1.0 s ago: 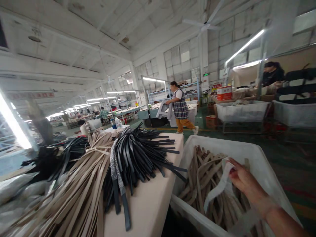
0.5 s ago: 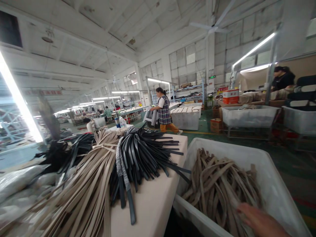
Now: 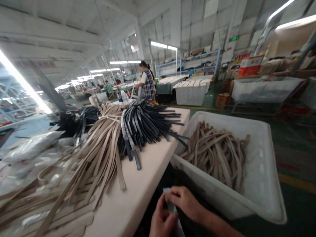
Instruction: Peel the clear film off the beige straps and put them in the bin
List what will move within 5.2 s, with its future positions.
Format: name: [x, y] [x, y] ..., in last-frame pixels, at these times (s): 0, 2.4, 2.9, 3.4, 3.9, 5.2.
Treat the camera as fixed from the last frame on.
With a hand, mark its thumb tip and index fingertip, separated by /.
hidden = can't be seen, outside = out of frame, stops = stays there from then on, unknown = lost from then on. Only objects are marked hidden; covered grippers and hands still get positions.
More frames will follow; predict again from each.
clear plastic film sleeve: [171, 205] hidden hidden [159, 202] [168, 205] [172, 196]
beige strap: hidden [69, 175] [133, 152] [170, 193] [203, 231] outside
right hand: [165, 196]/[168, 206] [57, 208]/[61, 208] [143, 132]/[146, 135] unknown

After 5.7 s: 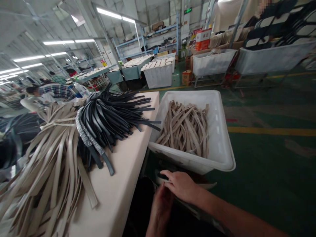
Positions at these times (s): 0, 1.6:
beige strap: [190, 204] [173, 190]
right hand: [169, 183]/[162, 174] [171, 189]/[168, 193]

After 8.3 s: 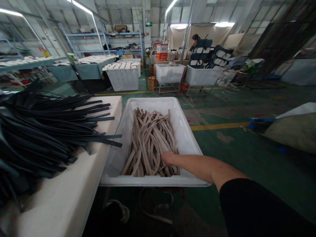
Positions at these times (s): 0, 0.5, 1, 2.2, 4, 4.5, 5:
clear plastic film sleeve: hidden [151, 150] outside outside hidden hidden outside
right hand: [159, 164]/[161, 162] [146, 146]/[150, 150] outside outside outside outside outside

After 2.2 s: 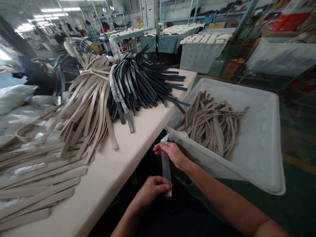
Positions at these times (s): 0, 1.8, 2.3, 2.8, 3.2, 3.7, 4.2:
clear plastic film sleeve: [166, 166] hidden hidden [159, 163] [164, 163] [165, 161] [165, 160]
beige strap: [108, 118] [101, 114] [134, 142] [232, 197] [193, 180] [193, 174] [198, 172]
right hand: [159, 143]/[155, 148] [104, 133]/[107, 138] [175, 155]/[173, 156] [213, 189]/[220, 198] [187, 176]/[192, 185] [188, 171]/[190, 178] [189, 166]/[191, 174]

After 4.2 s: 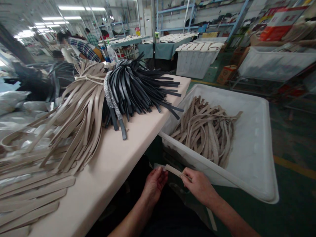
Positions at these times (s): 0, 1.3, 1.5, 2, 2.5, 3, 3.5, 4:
clear plastic film sleeve: [159, 167] [155, 161] [158, 162] [162, 166] [163, 166] [165, 166] [179, 180] [178, 190]
beige strap: [190, 180] [184, 174] [191, 177] [194, 177] [190, 182] [181, 178] [179, 180] [178, 190]
left hand: [161, 167]/[162, 168] [164, 165]/[166, 167] [169, 167]/[170, 169] [172, 168]/[173, 170] [166, 166]/[167, 168] [167, 168]/[169, 171] [167, 164]/[178, 171] [174, 166]/[175, 167]
right hand: [182, 174]/[184, 182] [183, 175]/[178, 166] [192, 176]/[185, 167] [197, 176]/[190, 166] [209, 192]/[200, 198] [195, 188]/[185, 181] [193, 188]/[189, 193] [245, 170]/[237, 179]

